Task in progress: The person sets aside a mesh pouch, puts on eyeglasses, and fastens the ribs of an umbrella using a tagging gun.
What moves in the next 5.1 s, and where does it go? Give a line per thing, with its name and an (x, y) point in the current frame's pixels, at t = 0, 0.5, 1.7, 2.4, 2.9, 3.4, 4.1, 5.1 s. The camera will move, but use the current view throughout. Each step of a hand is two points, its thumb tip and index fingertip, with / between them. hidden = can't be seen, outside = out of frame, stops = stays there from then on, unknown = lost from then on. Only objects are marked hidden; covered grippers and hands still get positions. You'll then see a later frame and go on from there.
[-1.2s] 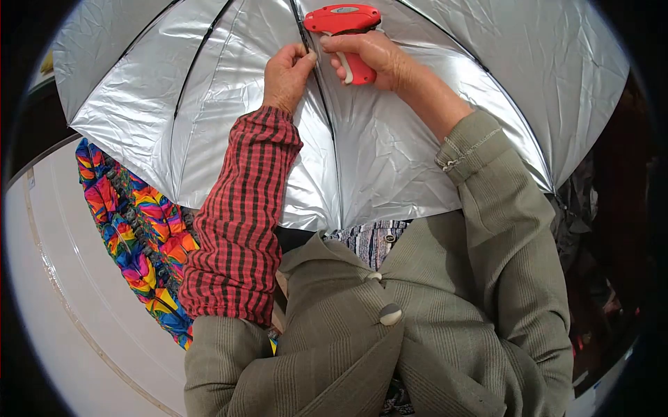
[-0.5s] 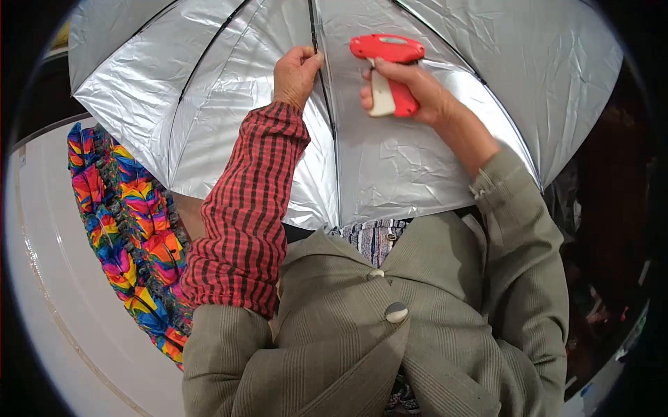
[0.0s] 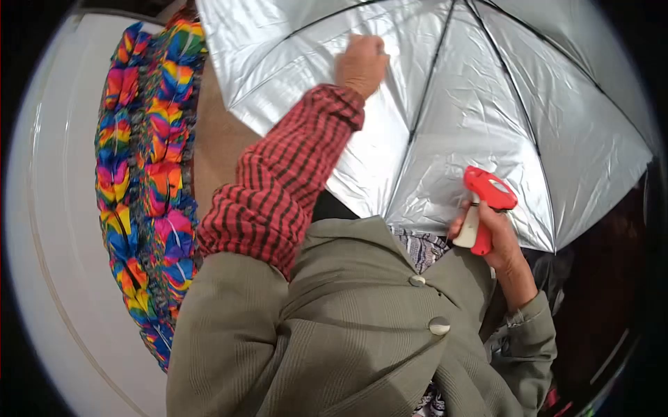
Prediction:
open silver-lined umbrella: (438, 104) (445, 80) (428, 118) (432, 146) (426, 154) (424, 157) (424, 159) (449, 127)
red tagging gun with white trigger: (484, 205) (481, 208) (627, 193) (488, 201) (445, 179) (443, 182) (446, 178) (490, 102)
left hand: (383, 54)/(372, 44) (323, 71)/(295, 52) (369, 84)/(363, 80) (423, 148)/(422, 147) (421, 147)/(422, 149) (421, 148)/(422, 149) (421, 151)/(421, 152) (454, 80)/(446, 68)
right hand: (482, 201)/(464, 205) (482, 200)/(464, 206) (623, 179)/(621, 159) (481, 197)/(470, 186) (435, 172)/(426, 168) (433, 176)/(422, 173) (432, 173)/(425, 171) (479, 90)/(473, 90)

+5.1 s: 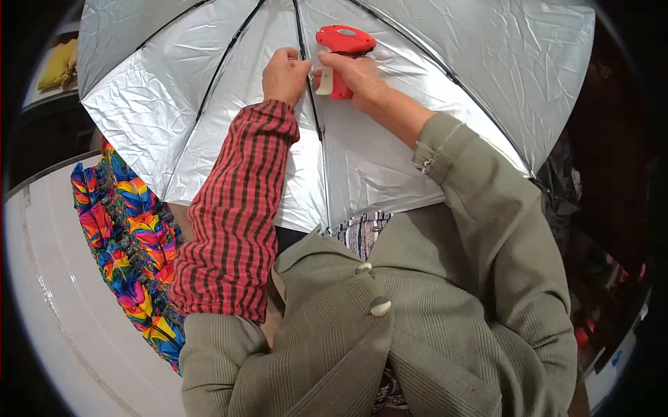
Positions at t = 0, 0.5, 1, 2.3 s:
right hand: (319, 57)/(320, 59) (310, 62)/(313, 64) (317, 55)/(315, 57) (325, 41)/(323, 49)

